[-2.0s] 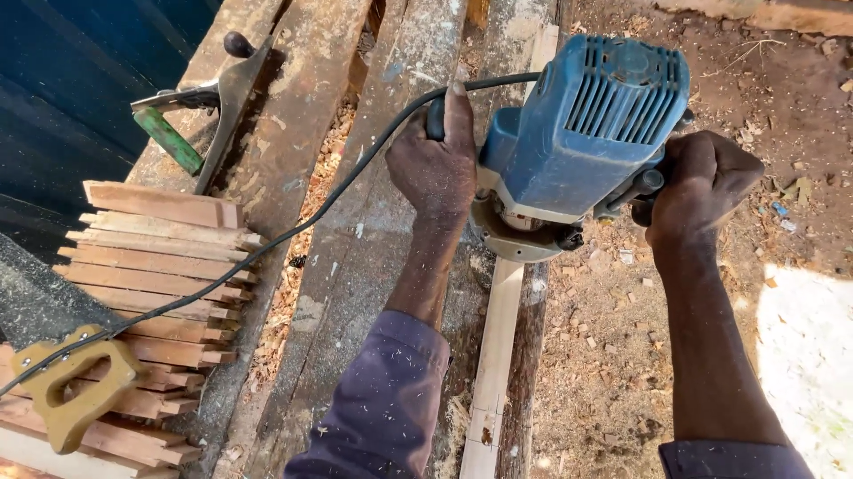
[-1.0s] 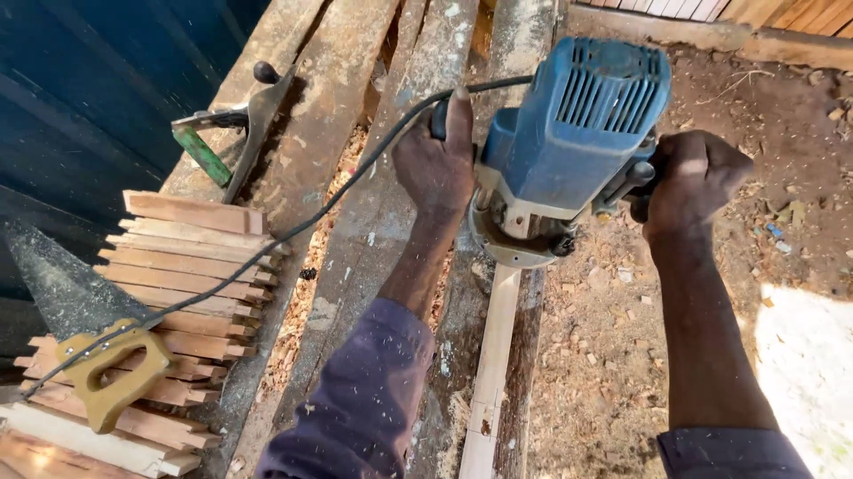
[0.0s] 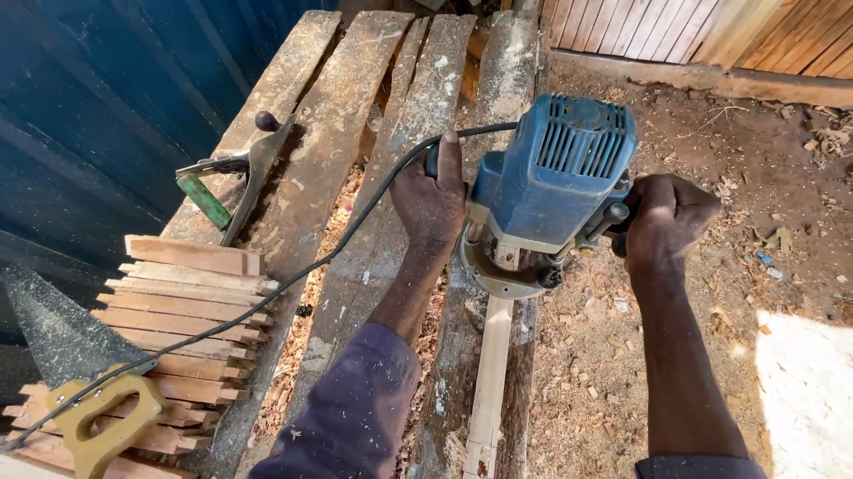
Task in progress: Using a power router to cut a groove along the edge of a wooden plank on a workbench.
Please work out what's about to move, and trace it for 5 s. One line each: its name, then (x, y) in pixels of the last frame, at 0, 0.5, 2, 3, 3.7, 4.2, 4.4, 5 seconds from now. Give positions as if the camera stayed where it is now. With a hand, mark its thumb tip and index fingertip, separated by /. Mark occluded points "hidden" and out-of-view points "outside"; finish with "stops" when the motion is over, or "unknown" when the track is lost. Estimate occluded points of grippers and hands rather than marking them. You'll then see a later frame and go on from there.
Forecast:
left hand: (446, 138)/(456, 173) (450, 142)/(456, 180) (445, 159)/(448, 191) (454, 151)/(462, 176) (449, 160)/(456, 178) (448, 154)/(446, 180) (446, 158)/(450, 186) (448, 169)/(452, 198)
right hand: (645, 183)/(625, 189) (632, 196)/(618, 212) (619, 204)/(606, 222) (645, 194)/(626, 199) (636, 192)/(623, 199) (639, 185)/(621, 198) (638, 188)/(626, 196) (627, 200)/(611, 210)

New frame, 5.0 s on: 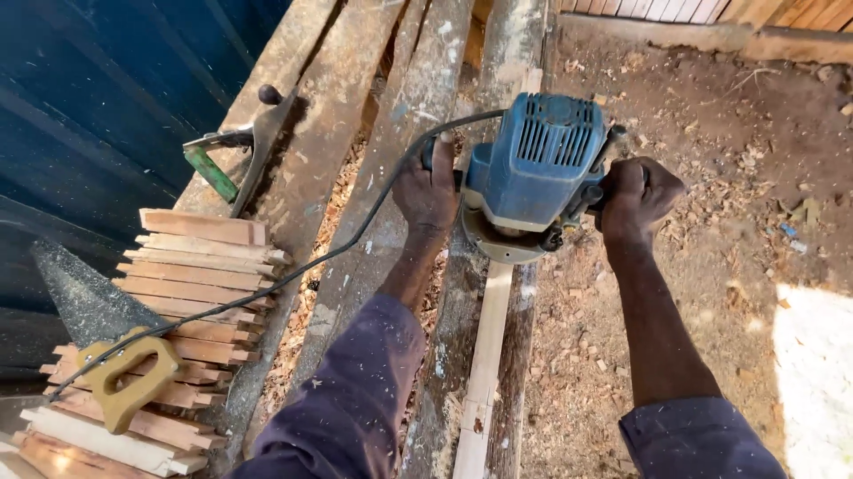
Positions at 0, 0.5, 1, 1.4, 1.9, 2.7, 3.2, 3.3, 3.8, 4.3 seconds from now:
left hand: (440, 135)/(446, 166) (440, 139)/(444, 158) (437, 155)/(440, 159) (435, 161)/(440, 170) (438, 157)/(447, 174) (441, 109)/(447, 137) (443, 118)/(444, 143) (444, 121)/(445, 142) (445, 133)/(448, 147) (440, 159)/(444, 186)
right hand: (628, 164)/(611, 175) (631, 162)/(611, 169) (624, 180)/(648, 177) (631, 189)/(613, 200) (628, 180)/(616, 203) (644, 123)/(627, 129) (637, 125)/(633, 134) (637, 129)/(626, 141) (631, 146)/(611, 162) (626, 179)/(613, 198)

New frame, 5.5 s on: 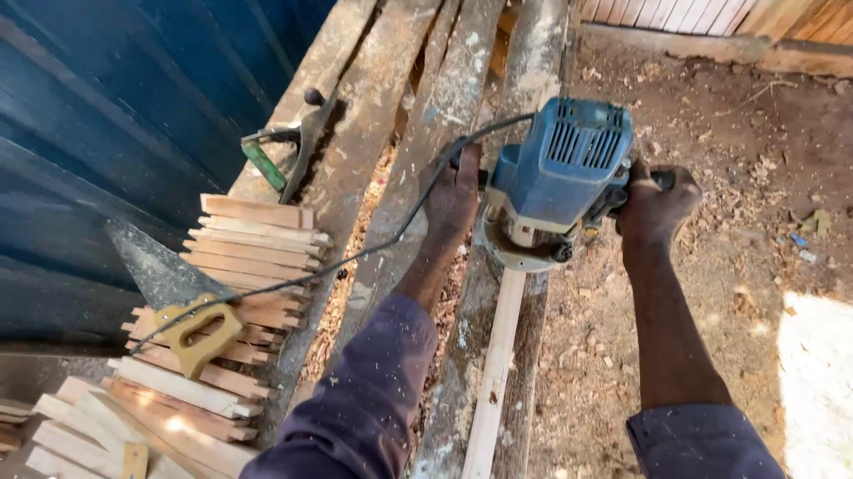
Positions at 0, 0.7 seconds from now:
left hand: (478, 140)/(481, 160) (450, 187)/(457, 208)
right hand: (628, 163)/(638, 181) (628, 195)/(634, 217)

